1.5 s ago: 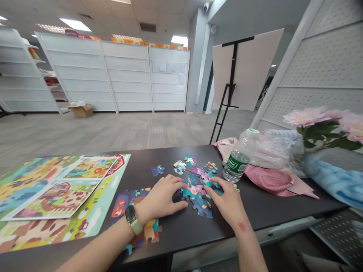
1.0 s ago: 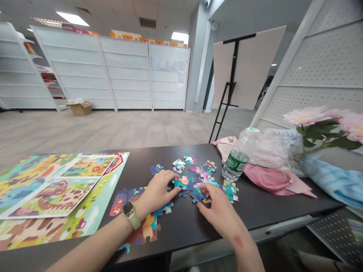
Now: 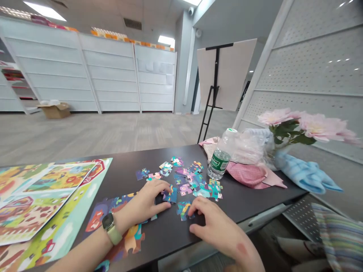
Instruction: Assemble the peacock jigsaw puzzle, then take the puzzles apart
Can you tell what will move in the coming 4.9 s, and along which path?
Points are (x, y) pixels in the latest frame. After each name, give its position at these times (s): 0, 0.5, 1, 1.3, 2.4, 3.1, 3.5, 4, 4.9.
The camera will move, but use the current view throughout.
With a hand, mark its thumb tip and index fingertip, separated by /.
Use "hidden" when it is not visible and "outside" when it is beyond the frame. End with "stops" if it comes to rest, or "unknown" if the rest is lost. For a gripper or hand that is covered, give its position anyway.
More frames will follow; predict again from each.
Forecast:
white and green puzzle piece: (166, 167) (166, 167) (166, 167) (166, 167) (166, 167) (156, 157) (157, 156) (153, 157) (146, 162)
blue puzzle piece with yellow stripe: (185, 210) (190, 203) stops
left hand: (171, 204)/(172, 195) (159, 178)/(157, 172) (161, 180)/(161, 176) (169, 201)/(171, 195) (157, 173)/(160, 166) (157, 162)/(157, 157) (155, 159)/(156, 155) (151, 163)/(153, 156) (161, 171)/(164, 166)
right hand: (198, 221)/(191, 215) (193, 193)/(190, 187) (201, 189)/(196, 184) (208, 193)/(209, 186) (190, 183)/(187, 181) (190, 183)/(187, 181) (189, 183)/(187, 181) (189, 183)/(186, 181) (207, 188)/(203, 173)

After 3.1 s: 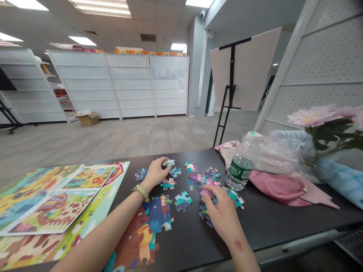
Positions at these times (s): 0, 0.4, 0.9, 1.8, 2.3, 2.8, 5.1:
white and green puzzle piece: (169, 162) (171, 162) (167, 163) (160, 168) stops
light blue puzzle piece: (176, 172) (176, 172) (176, 172) (178, 172) (186, 187) (186, 187) hidden
left hand: (171, 167)/(171, 162) (168, 165)/(170, 160) (165, 168)/(167, 162) (174, 177)/(178, 172) (181, 189)/(187, 178) (178, 189)/(188, 176) (204, 174)/(208, 168)
right hand: (206, 192)/(202, 190) (205, 192)/(202, 190) (204, 193)/(201, 190) (225, 200)/(220, 182) (221, 200)/(213, 186) (220, 200)/(211, 187) (227, 191)/(220, 187)

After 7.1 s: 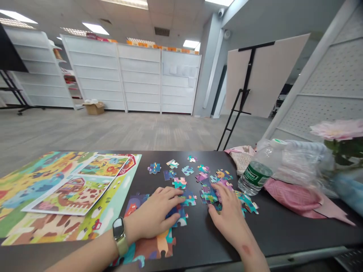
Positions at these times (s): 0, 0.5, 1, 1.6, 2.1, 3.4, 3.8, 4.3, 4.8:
dark blue edge puzzle piece: hidden hidden hidden hidden hidden (207, 197) (208, 198) (207, 201) (214, 200)
turquoise swirl puzzle piece: hidden hidden (206, 198) (207, 198) (201, 212) (187, 211) stops
left hand: (179, 215)/(189, 202) (159, 223)/(169, 213) (155, 220)/(164, 208) (155, 221)/(164, 209) (155, 221)/(164, 208) (181, 237)/(189, 220) (178, 232)/(189, 218) (172, 215)/(182, 206) (146, 201)/(153, 200)
right hand: (213, 201)/(211, 187) (209, 206)/(205, 198) (218, 198)/(217, 193) (213, 205)/(208, 194) (202, 218)/(199, 215) (215, 204)/(207, 204) (217, 204)/(210, 195) (213, 206)/(202, 189) (214, 198)/(209, 190)

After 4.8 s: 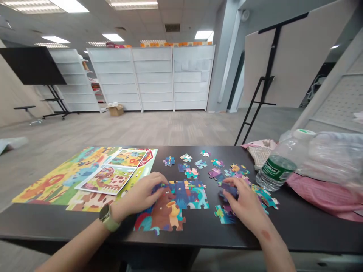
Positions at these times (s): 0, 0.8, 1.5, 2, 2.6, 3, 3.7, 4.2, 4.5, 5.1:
green and purple puzzle piece: (223, 215) (223, 215) (223, 215) (223, 215) (223, 215) (223, 215) (223, 215) (229, 204) (219, 210) (235, 205)
dark blue edge puzzle piece: (229, 193) (224, 192) (186, 196) (154, 176) (155, 181) (155, 182) (157, 177) (158, 174) stops
left hand: (164, 189)/(169, 188) (173, 207)/(181, 196) (188, 198)/(182, 191) (154, 173)/(154, 169) (158, 175)/(162, 175) (157, 175)/(159, 177) (168, 194)/(168, 177) (169, 193)/(172, 179) (173, 205)/(178, 188) (168, 202)/(173, 188)
right hand: (228, 191)/(224, 184) (226, 185)/(225, 183) (194, 196)/(197, 201) (180, 223)/(176, 210) (181, 224)/(178, 211) (181, 222)/(178, 209) (238, 213)/(236, 202) (234, 196)/(222, 190) (221, 200)/(212, 195) (262, 211)/(251, 208)

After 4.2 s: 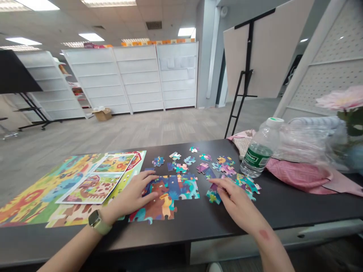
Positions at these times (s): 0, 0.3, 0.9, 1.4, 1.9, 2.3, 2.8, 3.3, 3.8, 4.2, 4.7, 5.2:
partly assembled bear puzzle: (160, 199) (160, 199) (160, 199) (160, 199) (159, 209) (163, 221) (160, 223) (158, 213) stops
blue puzzle piece with yellow stripe: hidden hidden (235, 203) (229, 204) (204, 205) (189, 191) (208, 188) hidden hidden hidden hidden hidden
teal leaf puzzle piece: (191, 181) (191, 181) (191, 181) (191, 181) (185, 186) (190, 195) (191, 195) (191, 194) (191, 194) (191, 194) hidden hidden
green and purple puzzle piece: (214, 195) (206, 202) (221, 194) stops
dark blue edge puzzle piece: (144, 175) (145, 173) (145, 173) (145, 173) (139, 179) (140, 185) (143, 183) stops
blue and orange puzzle piece: hidden hidden hidden hidden (221, 160) (221, 160) (221, 160) (221, 160) (223, 154) (167, 183) (166, 187) (164, 180)
turquoise swirl puzzle piece: (192, 193) (192, 193) (192, 193) (192, 193) (187, 201) (192, 212) (193, 211) (194, 210) (194, 210) (194, 210) hidden hidden
left hand: (157, 193)/(160, 179) (162, 204)/(167, 187) (157, 202)/(162, 187) (157, 203)/(163, 186) (156, 216)/(161, 198) (163, 223)/(163, 209) (163, 197)/(166, 190) (200, 170)/(205, 164) (221, 156)/(224, 153) (168, 180)/(166, 178) (162, 177)/(161, 180) (158, 223)/(168, 191)
right hand: (218, 187)/(208, 182) (208, 192)/(200, 189) (244, 197)/(236, 196) (235, 208)/(229, 204) (204, 199)/(203, 199) (196, 185)/(195, 184) (213, 184)/(205, 181) (235, 177)/(229, 173) (235, 176)/(231, 174) (220, 178)/(216, 176) (183, 192)/(180, 190) (179, 198)/(177, 193)

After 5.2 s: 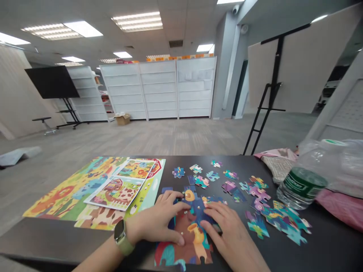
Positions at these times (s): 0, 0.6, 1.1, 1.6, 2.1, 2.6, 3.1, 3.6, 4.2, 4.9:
blue patterned puzzle piece: (179, 172) (181, 172) (177, 171) (171, 170) (171, 170) (171, 170) (171, 170) (171, 170) (172, 170) (170, 172)
navy puzzle piece: (192, 180) (192, 180) (192, 180) (188, 178) (170, 188) (175, 192) stops
left hand: (184, 248)/(193, 209) (182, 178)/(186, 170) (180, 172)/(176, 168) (190, 181)/(192, 173) (173, 181)/(174, 176) (180, 187)/(184, 186) (178, 185)/(179, 184) (172, 192)/(176, 192) (174, 174)/(176, 165) (168, 174)/(172, 174)
right hand: (205, 220)/(202, 213) (197, 256)/(193, 215) (190, 259)/(188, 222) (195, 254)/(189, 222) (194, 250)/(190, 221) (195, 252)/(191, 223) (197, 252)/(191, 223) (198, 257)/(190, 223) (196, 249)/(189, 222) (197, 249)/(190, 223)

